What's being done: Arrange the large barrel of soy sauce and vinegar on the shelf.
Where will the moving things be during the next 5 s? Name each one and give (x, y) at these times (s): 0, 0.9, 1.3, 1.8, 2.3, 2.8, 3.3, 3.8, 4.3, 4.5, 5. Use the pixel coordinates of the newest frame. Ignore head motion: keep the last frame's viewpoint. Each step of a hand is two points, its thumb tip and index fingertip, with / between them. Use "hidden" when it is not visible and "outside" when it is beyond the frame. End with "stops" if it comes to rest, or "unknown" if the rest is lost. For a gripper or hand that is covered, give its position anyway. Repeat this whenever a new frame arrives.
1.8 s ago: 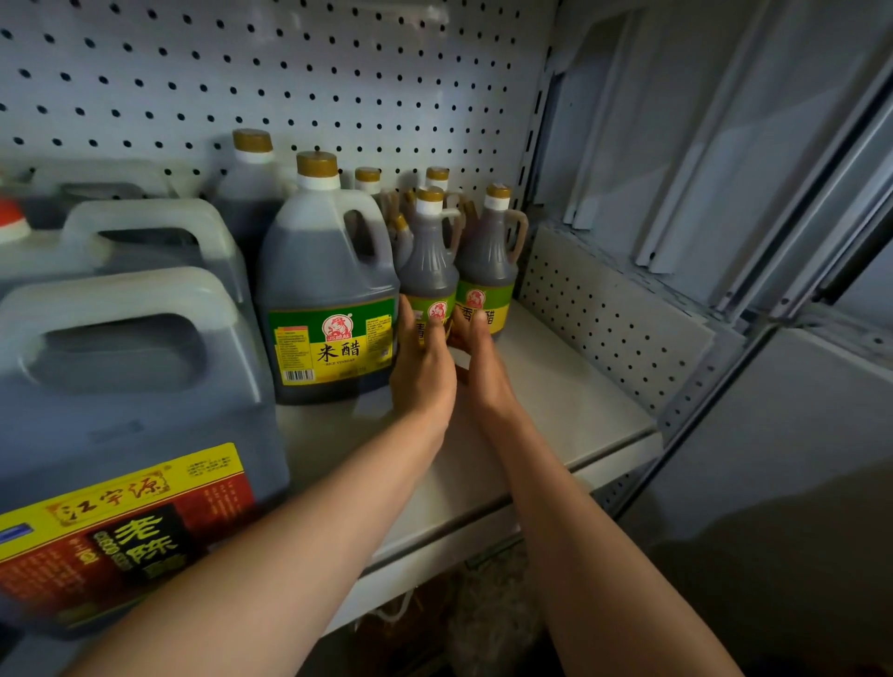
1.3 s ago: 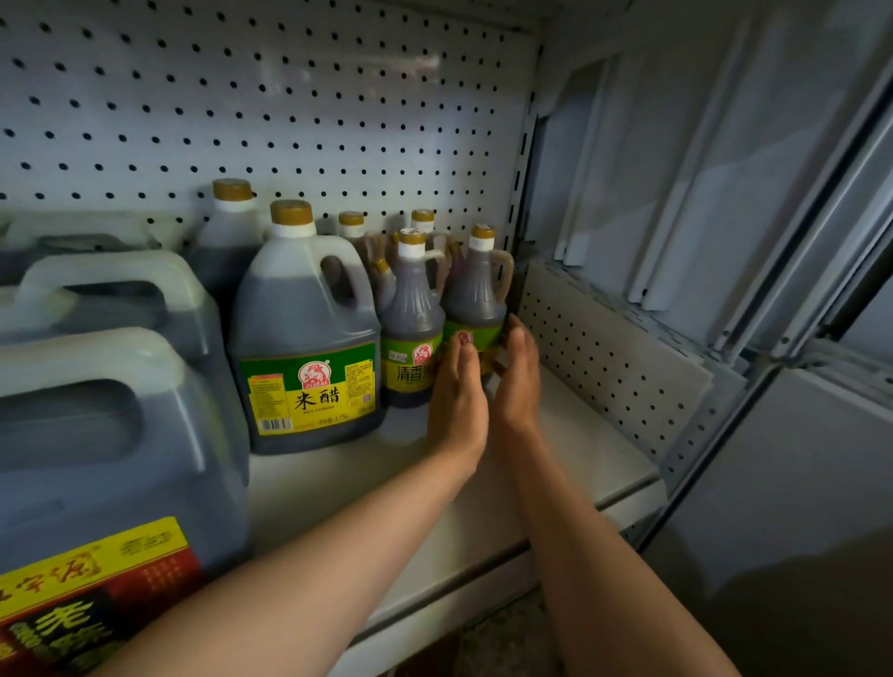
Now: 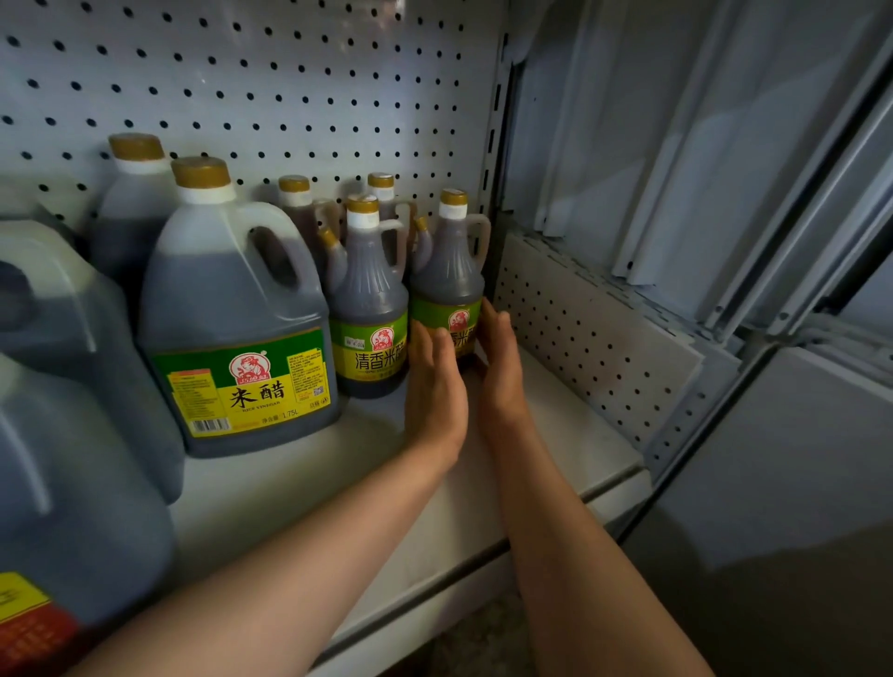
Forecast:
small vinegar bottle with spout and green-yellow label: (388, 223) (388, 223) (388, 223) (388, 223) (389, 228) (391, 225) (398, 214) (409, 231) (402, 219) stops
left hand: (440, 324)/(415, 311) (425, 321)/(418, 319) (429, 199)/(432, 233) (419, 113)/(372, 140) (412, 178)/(375, 183) (409, 188)/(386, 186) (423, 167)/(410, 164) (432, 186)/(412, 182) (336, 176)/(305, 176) (330, 190)/(309, 189) (316, 189)/(314, 190)
right hand: (496, 311)/(471, 300) (474, 310)/(458, 306) (470, 308)/(469, 296) (468, 315)/(468, 297) (465, 314)/(470, 286) (464, 314)/(467, 286) (469, 306)/(479, 282) (475, 306)/(474, 285) (474, 311)/(477, 281) (471, 314)/(473, 281) (464, 308)/(474, 280)

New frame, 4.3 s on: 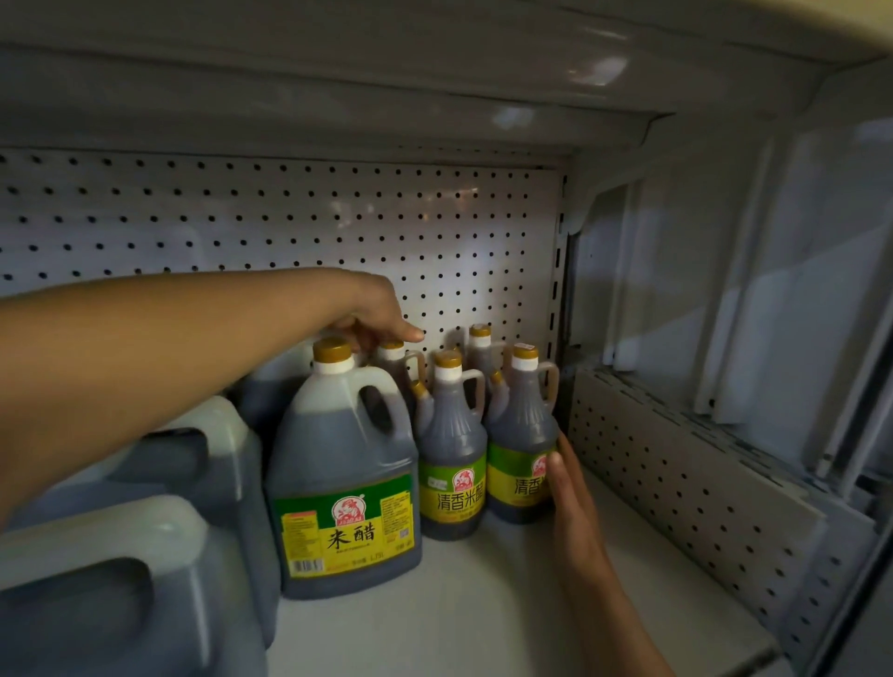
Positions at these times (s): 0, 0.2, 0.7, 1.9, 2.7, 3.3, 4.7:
small vinegar bottle with spout and green-yellow label: (452, 452) (452, 452) (452, 452) (450, 453) (456, 468) (457, 470) (423, 493)
left hand: (423, 336)/(397, 335) (418, 347)/(400, 345) (407, 348)/(404, 347) (483, 363)/(463, 363) (473, 386)/(454, 386) (477, 392)/(458, 389) (298, 478)/(259, 441)
right hand: (550, 455)/(550, 422) (547, 457)/(546, 421) (540, 451)/(547, 422) (546, 455)/(546, 426) (547, 455)/(550, 429) (545, 455)/(547, 427) (307, 355)/(321, 351)

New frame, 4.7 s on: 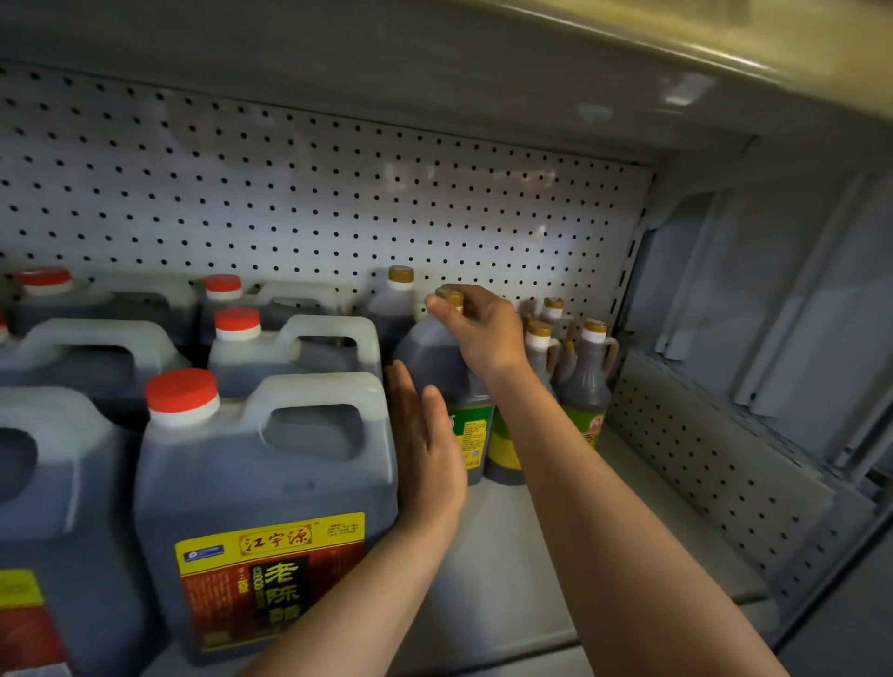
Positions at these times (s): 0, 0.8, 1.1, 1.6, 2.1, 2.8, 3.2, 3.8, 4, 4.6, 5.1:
rice vinegar jug with gold cap and green-yellow label: (446, 391) (448, 389) (468, 422) (442, 402) (442, 402) (442, 402) (442, 402) (442, 402) (442, 402) (441, 396) (435, 383)
rice vinegar jug with gold cap: (391, 318) (391, 318) (391, 318) (391, 318) (391, 322) (412, 312) stops
left hand: (420, 389)/(388, 359) (437, 370)/(399, 350) (433, 274)/(408, 265) (387, 235)/(378, 291) (387, 236)/(374, 302) (410, 235)/(401, 290) (415, 210)/(413, 277) (489, 288)/(482, 302) (466, 437)/(434, 409) (442, 450)/(414, 429) (457, 420)/(451, 405)
right hand: (430, 298)/(437, 297) (435, 306)/(439, 293) (447, 291)/(442, 291) (402, 248)/(404, 254) (389, 276)/(394, 273) (431, 230)/(437, 248) (476, 221)/(469, 249) (525, 342)/(505, 332) (547, 397)/(498, 385) (515, 435)/(481, 411) (513, 397)/(477, 393)

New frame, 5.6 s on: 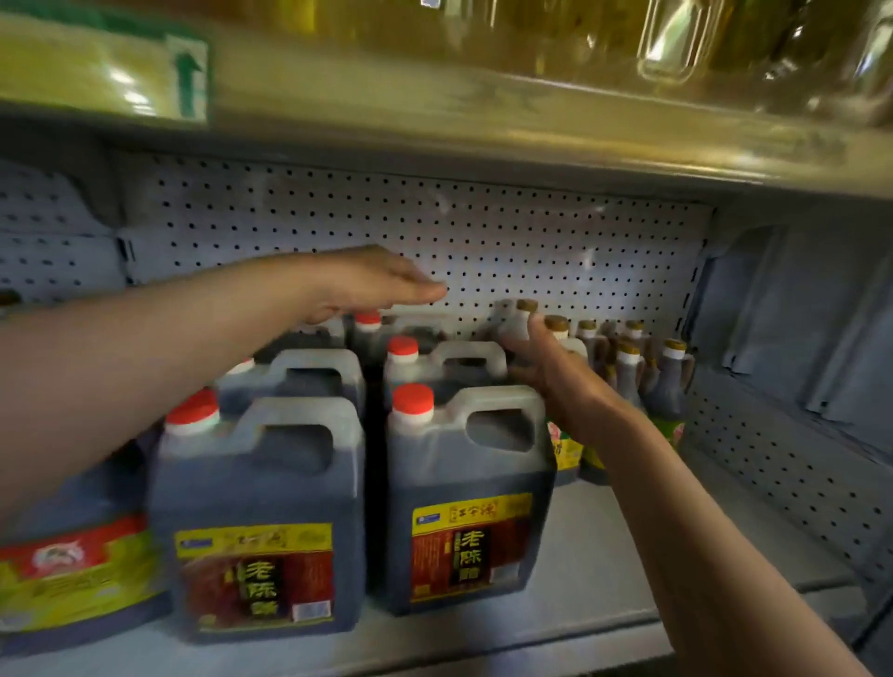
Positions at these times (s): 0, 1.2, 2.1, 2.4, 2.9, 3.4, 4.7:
large dark vinegar jug with red cap: (445, 380) (421, 374) (413, 371) (408, 357) stops
large vinegar jug with red cap and red-yellow label: (469, 497) (469, 497) (469, 497) (469, 497) (464, 492) (466, 492) (445, 460)
left hand: (464, 292)/(448, 295) (397, 357)/(390, 342) (393, 356)/(378, 343) (433, 299)/(395, 264) (447, 540)/(400, 461) (473, 574)/(409, 512) (415, 538)/(386, 486)
right hand: (531, 318)/(495, 340) (465, 304)/(468, 327) (493, 299)/(480, 323) (499, 339)/(500, 350) (536, 480)/(550, 434) (532, 534)/(548, 486) (498, 501)/(507, 461)

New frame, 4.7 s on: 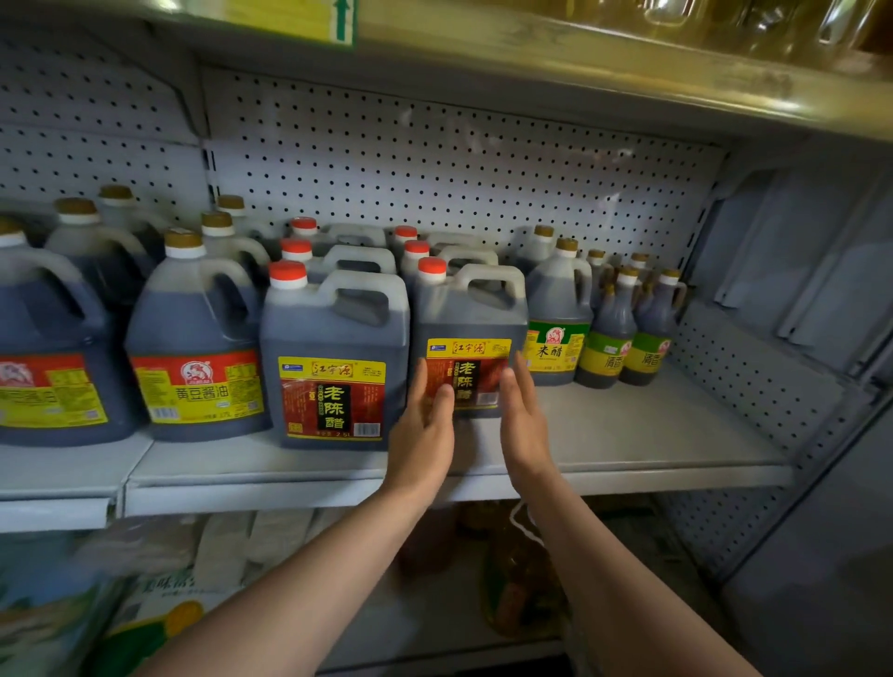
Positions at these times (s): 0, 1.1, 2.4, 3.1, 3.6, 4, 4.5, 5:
large vinegar jug with red cap and red-yellow label: (335, 359) (334, 355) (334, 350) (339, 335) stops
soy sauce jug with gold cap and red-yellow label: (195, 345) (195, 345) (195, 345) (195, 345) (195, 345) (195, 345) (195, 345) (164, 334)
left hand: (445, 382)/(423, 351) (287, 424)/(274, 384) (310, 427)/(295, 388) (315, 400)/(306, 370) (309, 404)/(306, 372) (201, 403)/(202, 369) (134, 406)/(152, 367) (143, 380)/(150, 351)
right hand: (506, 368)/(515, 347) (356, 423)/(378, 398) (354, 433)/(373, 389) (353, 400)/(375, 365) (358, 404)/(370, 371) (295, 385)/(302, 355) (215, 392)/(245, 364) (179, 390)/(216, 360)

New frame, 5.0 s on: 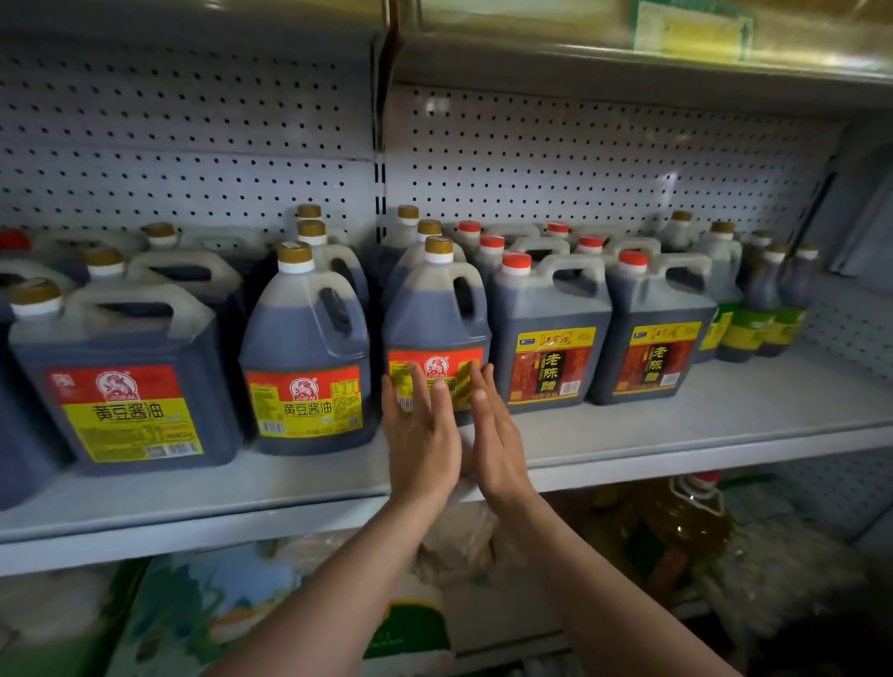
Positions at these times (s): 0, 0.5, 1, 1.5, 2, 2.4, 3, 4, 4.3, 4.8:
soy sauce jug with gold cap: (329, 265) (329, 265) (329, 265) (329, 265) (329, 265) (329, 265) (329, 265) (303, 265) (301, 257) (275, 246)
left hand: (441, 380)/(413, 355) (431, 407)/(410, 375) (433, 397)/(412, 370) (429, 389)/(406, 363) (427, 386)/(398, 360) (420, 390)/(399, 366) (257, 281)/(258, 250) (242, 217)/(299, 262) (239, 211)/(295, 252) (244, 263)/(254, 256)
right hand: (476, 387)/(471, 359) (475, 395)/(469, 374) (464, 387)/(467, 369) (482, 381)/(485, 369) (477, 376)/(483, 368) (492, 370)/(486, 359) (374, 227)/(371, 242) (296, 233)/(297, 234) (298, 231)/(302, 233) (311, 208)/(325, 202)

